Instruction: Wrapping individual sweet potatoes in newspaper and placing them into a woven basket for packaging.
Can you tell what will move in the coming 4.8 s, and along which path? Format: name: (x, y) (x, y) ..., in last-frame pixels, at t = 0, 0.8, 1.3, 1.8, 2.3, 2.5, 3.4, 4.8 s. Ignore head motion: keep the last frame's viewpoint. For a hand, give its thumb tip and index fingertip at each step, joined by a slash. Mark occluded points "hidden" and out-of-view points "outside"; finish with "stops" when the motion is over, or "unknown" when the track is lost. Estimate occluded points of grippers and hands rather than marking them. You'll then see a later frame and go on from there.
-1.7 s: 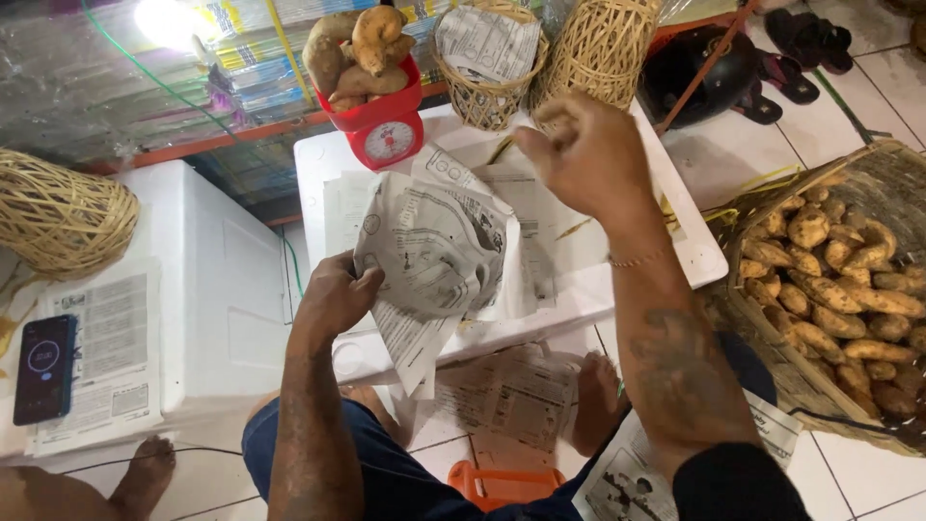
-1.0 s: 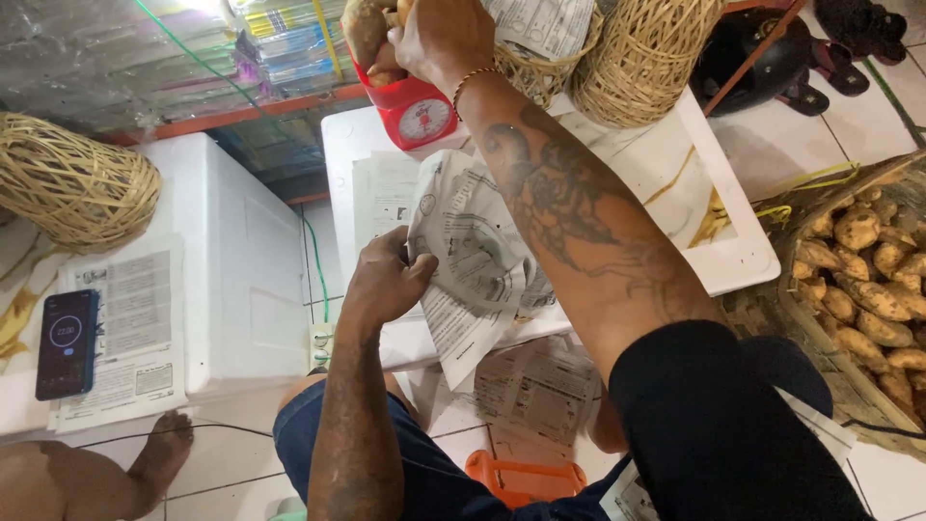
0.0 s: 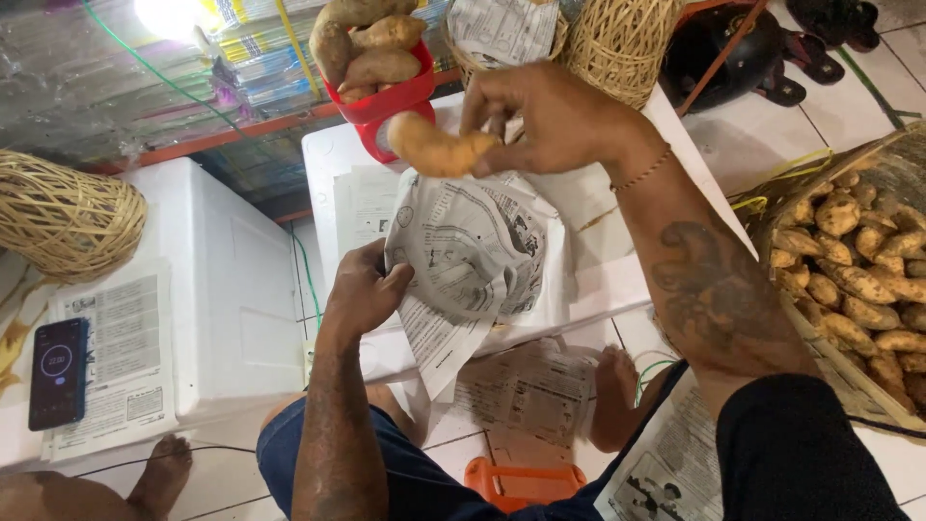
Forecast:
curved orange sweet potato: (438, 151) (471, 265) (478, 268) stops
tapered oval sweet potato: (379, 68) (379, 68) (379, 68) (370, 69) (372, 69) (371, 70) (446, 192) (474, 241)
left hand: (402, 269)/(403, 280) (413, 271)/(414, 277) (416, 271)/(419, 277) (409, 268)/(415, 274) (411, 269)/(419, 270) (411, 268)/(419, 272) (412, 267)/(418, 269) (411, 269)/(412, 274)
right hand: (484, 171)/(472, 136) (482, 235)/(487, 244) (487, 258)/(490, 247) (394, 87)/(382, 41) (408, 98)/(384, 45) (394, 101)/(376, 39) (450, 193)/(450, 164) (348, 95)/(329, 26)

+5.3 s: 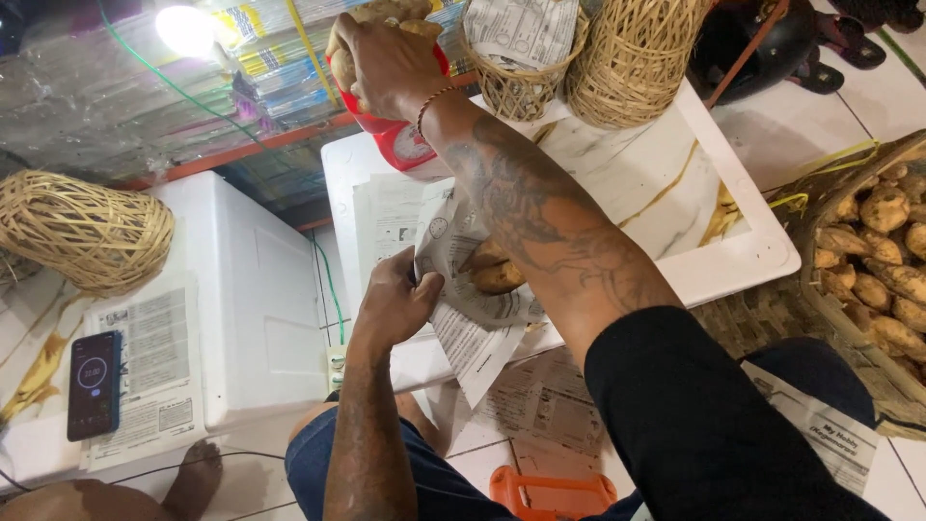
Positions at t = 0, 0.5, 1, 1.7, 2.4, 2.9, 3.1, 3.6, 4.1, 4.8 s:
stubby brown sweet potato: (343, 67) (343, 70) (344, 72) (377, 56) (462, 196) (520, 291) (506, 289) stops
long slender sweet potato: (383, 12) (383, 12) (383, 12) (383, 12) (383, 12) (383, 12) (383, 12) (383, 12) (367, 19) (365, 25)
right hand: (356, 91)/(340, 44) (366, 111)/(338, 53) (353, 88)/(333, 51) (389, 70)/(394, 45) (495, 285)/(505, 270) (497, 305)/(495, 274) (437, 170)/(452, 150) (422, 67)/(409, 16) (416, 60)/(399, 5) (365, 30)/(397, 16)

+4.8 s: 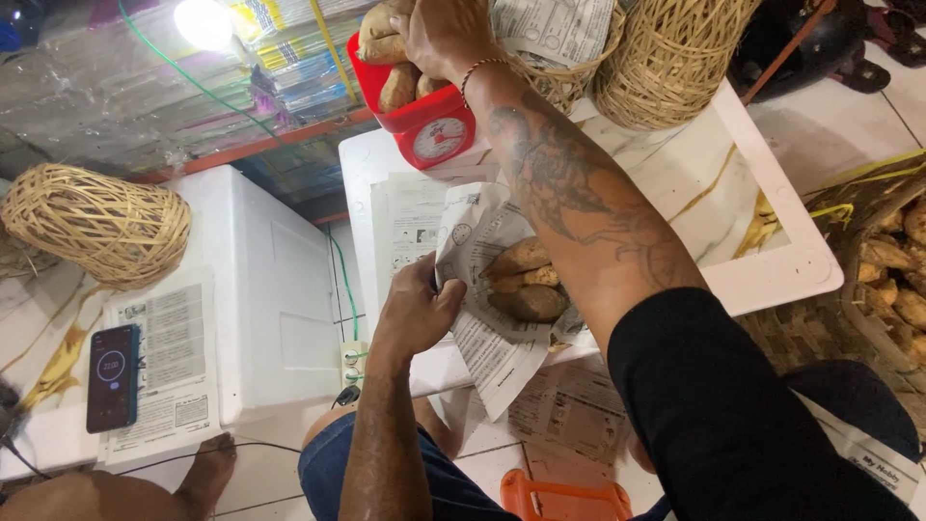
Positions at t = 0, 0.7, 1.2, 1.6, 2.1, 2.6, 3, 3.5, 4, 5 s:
long slender sweet potato: (388, 17) (381, 10) (388, 11) (440, 78) (513, 259) (488, 287) stops
club-shaped orange sweet potato: (386, 49) (386, 49) (386, 49) (386, 49) (386, 49) (386, 49) (397, 47) (387, 46) (383, 43) (503, 238)
right hand: (387, 21)/(421, 5) outside outside (478, 49)/(477, 51) (522, 242)/(532, 221) (504, 277)/(518, 267) (438, 68)/(447, 59) (406, 82)/(394, 13) (366, 59)/(384, 23) (520, 293)/(496, 192)

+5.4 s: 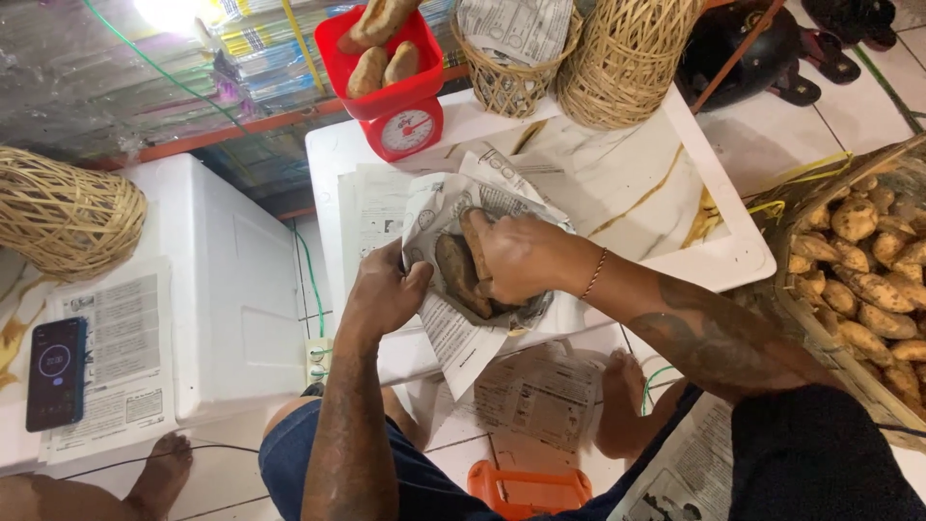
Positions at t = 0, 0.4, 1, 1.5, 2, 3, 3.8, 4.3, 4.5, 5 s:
club-shaped orange sweet potato: (479, 246) (476, 255) (498, 273) stops
large grooved sweet potato: (379, 20) (379, 20) (379, 20) (377, 17) (371, 26) (413, 35) (499, 235) stops
small oblong sweet potato: (368, 71) (368, 71) (368, 71) (368, 71) (368, 71) (368, 71) (368, 71) (368, 71) (368, 71) (354, 88)
right hand: (492, 288)/(480, 220) (487, 290)/(483, 240) (443, 197)/(463, 185) (411, 44)/outside (408, 29)/outside (439, 85)/(454, 33) (525, 259)/(539, 241) (504, 220)/(533, 226) (426, 92)/(440, 78) (368, 95)/(354, 79)

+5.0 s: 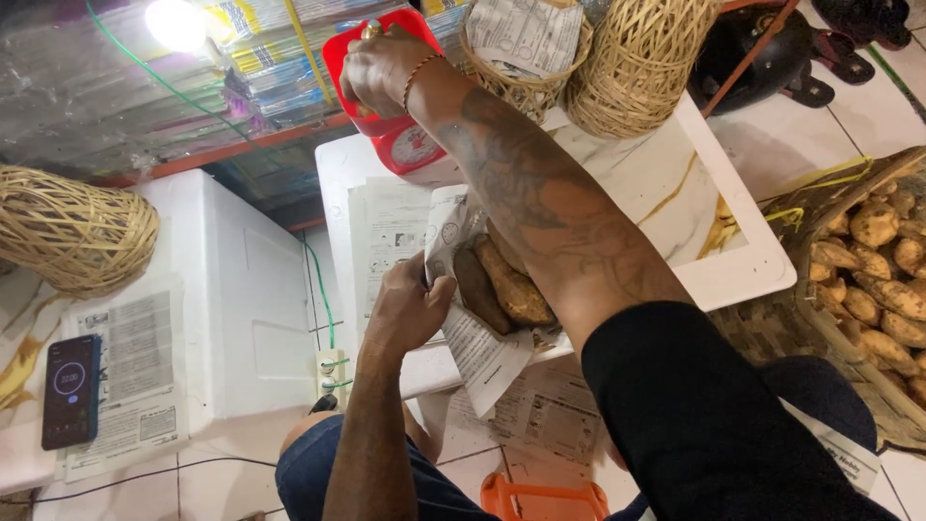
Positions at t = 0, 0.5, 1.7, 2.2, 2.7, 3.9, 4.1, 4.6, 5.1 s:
small pale sweet potato: (409, 79) (409, 79) (409, 79) (409, 79) (401, 80) (429, 49) (492, 230) (501, 276) (501, 274)
left hand: (443, 286)/(437, 292) (444, 290)/(438, 297) (446, 287)/(441, 295) (448, 287)/(446, 294) (444, 284)/(439, 294) (442, 283)/(441, 291) (451, 285)/(446, 293) (450, 283)/(446, 287) (445, 246)/(440, 272)
right hand: (376, 105)/(361, 90) (392, 108)/(358, 90) (466, 284)/(472, 233) (455, 164)/(474, 150) (419, 87)/(380, 51) (417, 56)/(437, 48) (483, 241)/(496, 196) (510, 300)/(506, 258) (504, 299)/(502, 252)

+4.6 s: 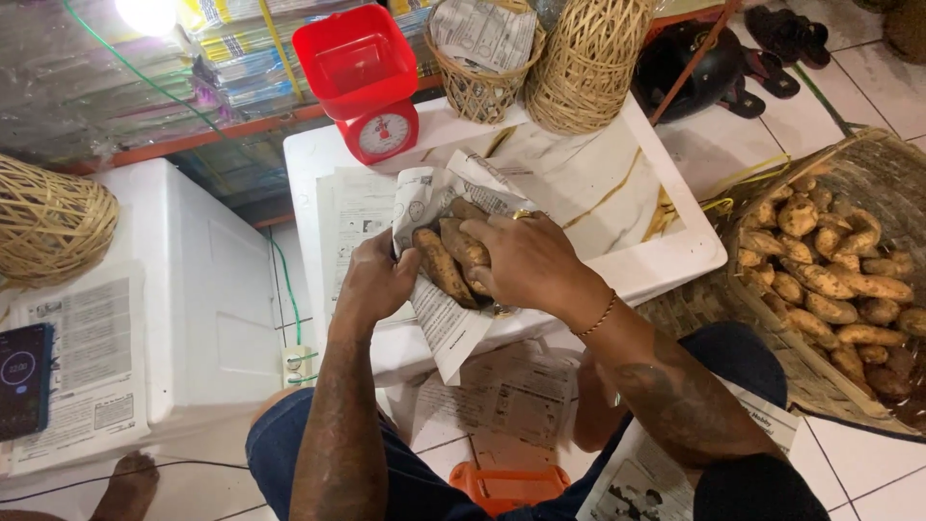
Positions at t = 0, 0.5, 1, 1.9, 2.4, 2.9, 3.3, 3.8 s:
small pale sweet potato: (464, 245) (464, 244) (455, 228) (469, 241) stops
left hand: (418, 257)/(414, 264) (413, 220)/(409, 249) (414, 226)/(412, 247) (405, 239)/(398, 215) (415, 239)/(399, 249) (402, 263)/(362, 212) (452, 266)/(457, 240) (404, 241)/(353, 226)
right hand: (473, 272)/(470, 235) (468, 272)/(466, 230) (464, 233)/(460, 207) (532, 266)/(545, 219) (538, 242)/(555, 180) (534, 275)/(539, 276) (549, 242)/(545, 239) (558, 254)/(538, 254)

